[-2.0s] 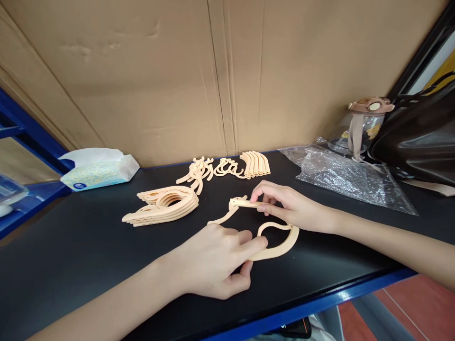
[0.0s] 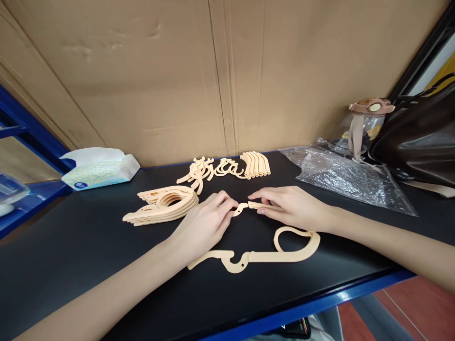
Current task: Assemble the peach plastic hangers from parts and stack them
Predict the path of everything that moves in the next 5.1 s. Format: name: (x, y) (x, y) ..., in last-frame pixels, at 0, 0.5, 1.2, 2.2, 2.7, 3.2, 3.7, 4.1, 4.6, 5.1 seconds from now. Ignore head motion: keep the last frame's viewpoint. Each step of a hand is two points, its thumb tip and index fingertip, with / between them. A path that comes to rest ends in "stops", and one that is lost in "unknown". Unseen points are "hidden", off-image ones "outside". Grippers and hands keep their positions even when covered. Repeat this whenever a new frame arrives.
peach plastic folding hanger: (288, 240) (288, 241) (282, 232) (276, 225) (271, 217) (269, 212) (266, 217) (267, 217) (269, 224) (245, 230)
small peach hanger arm extension: (237, 209) (239, 215) (218, 212) (246, 195) stops
left hand: (231, 211)/(237, 211) (235, 217)/(242, 210) (246, 228)/(245, 225) (241, 253)/(244, 256) (255, 252)/(247, 222) (244, 238)/(251, 231) (244, 225)/(234, 221) (246, 221)/(231, 216) (247, 215)/(240, 218) (245, 210)/(247, 195)
right hand: (259, 210)/(250, 200) (261, 211)/(251, 198) (273, 211)/(259, 204) (267, 199)/(261, 195) (267, 195)/(255, 184) (268, 191)/(258, 178) (264, 208)/(251, 195) (265, 210)/(252, 198) (268, 207)/(251, 202) (267, 214)/(246, 207)

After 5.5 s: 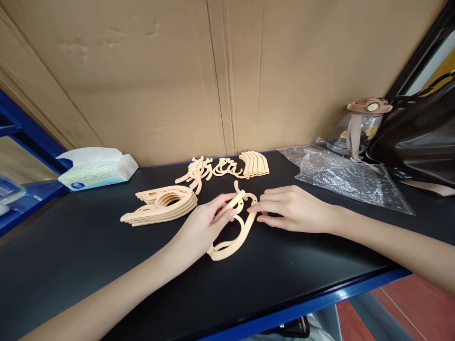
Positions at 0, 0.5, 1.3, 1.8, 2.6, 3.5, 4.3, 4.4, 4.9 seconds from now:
small peach hanger arm extension: (245, 195) (245, 195) (248, 202) (265, 206) (269, 214) (259, 204) (261, 211) stops
left hand: (238, 210)/(243, 197) (233, 214)/(242, 205) (222, 216)/(232, 210) (219, 215)/(232, 206) (245, 239)/(238, 242) (245, 237)/(238, 239) (246, 230)/(238, 233) stops
right hand: (261, 219)/(251, 215) (260, 222)/(257, 222) (261, 205)/(260, 204) (267, 203)/(255, 204) (267, 217)/(271, 214) (262, 207)/(268, 211) (262, 215)/(268, 220) (262, 215)/(268, 219) (262, 221)/(269, 222)

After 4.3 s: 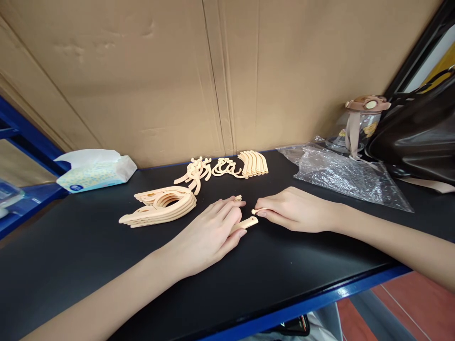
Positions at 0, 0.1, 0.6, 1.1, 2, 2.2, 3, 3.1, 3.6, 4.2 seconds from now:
small peach hanger arm extension: (259, 210) (259, 210) (260, 210) (259, 212) (259, 217) (259, 216) (259, 218) (259, 218) (269, 217) (274, 213)
left hand: (244, 230)/(236, 233) (243, 229)/(236, 233) (244, 227)/(236, 233) (245, 227)/(245, 226) (246, 227)/(253, 221) (246, 227)/(252, 222) (246, 227)/(253, 219) (246, 227)/(252, 219) (245, 227)/(243, 230) (228, 210)/(241, 217)
right hand: (260, 215)/(267, 219) (260, 215)/(267, 219) (260, 220)/(267, 221) (258, 221)/(265, 220) (259, 221)/(267, 217) (258, 221)/(266, 217) (258, 221)/(266, 218) (257, 221)/(266, 219) (262, 222)/(271, 221) (275, 216)/(280, 218)

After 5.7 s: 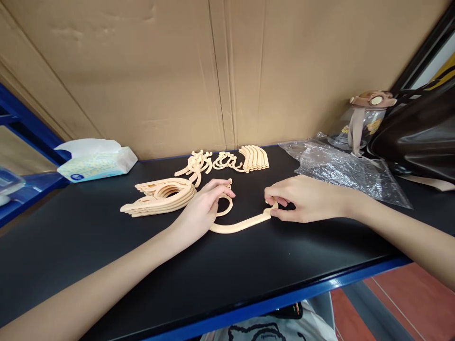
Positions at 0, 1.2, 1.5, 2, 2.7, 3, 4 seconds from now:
peach plastic folding hanger: (227, 212) (233, 217) (234, 219) (236, 220) (238, 216) (238, 215) (245, 211)
small peach hanger arm extension: (273, 207) (258, 211) (256, 216) (253, 225) (250, 222) (250, 221) (252, 216)
left hand: (218, 197)/(236, 200) (218, 198)/(236, 197) (218, 198)/(235, 187) (223, 194)/(234, 186) (232, 198)/(239, 191) (230, 198)/(240, 191) (230, 200)/(244, 195)
right hand: (273, 212)/(283, 208) (273, 242)/(272, 222) (276, 244)/(274, 227) (283, 242)/(277, 235) (285, 225)/(278, 230) (284, 223)/(278, 229) (270, 205)/(269, 212)

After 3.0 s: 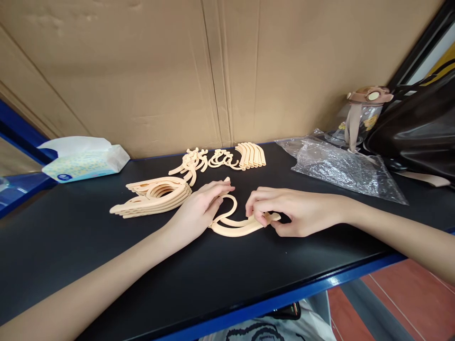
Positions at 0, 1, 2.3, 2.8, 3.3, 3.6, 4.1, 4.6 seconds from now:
peach plastic folding hanger: (232, 215) (240, 211) (249, 214) (244, 216) (237, 205) (235, 206) (184, 165) (151, 182)
left hand: (224, 197)/(236, 190) (224, 200)/(239, 194) (243, 232)/(247, 195) (245, 238)/(247, 202) (239, 226)/(236, 189) (238, 233)/(237, 186) (199, 184)/(201, 152) (158, 190)/(159, 168)
right hand: (280, 222)/(274, 229) (266, 204)/(264, 211) (260, 209)/(255, 206) (257, 222)/(249, 206) (250, 195)/(256, 201) (249, 198)/(255, 207) (249, 183)/(248, 194) (249, 185)/(249, 194)

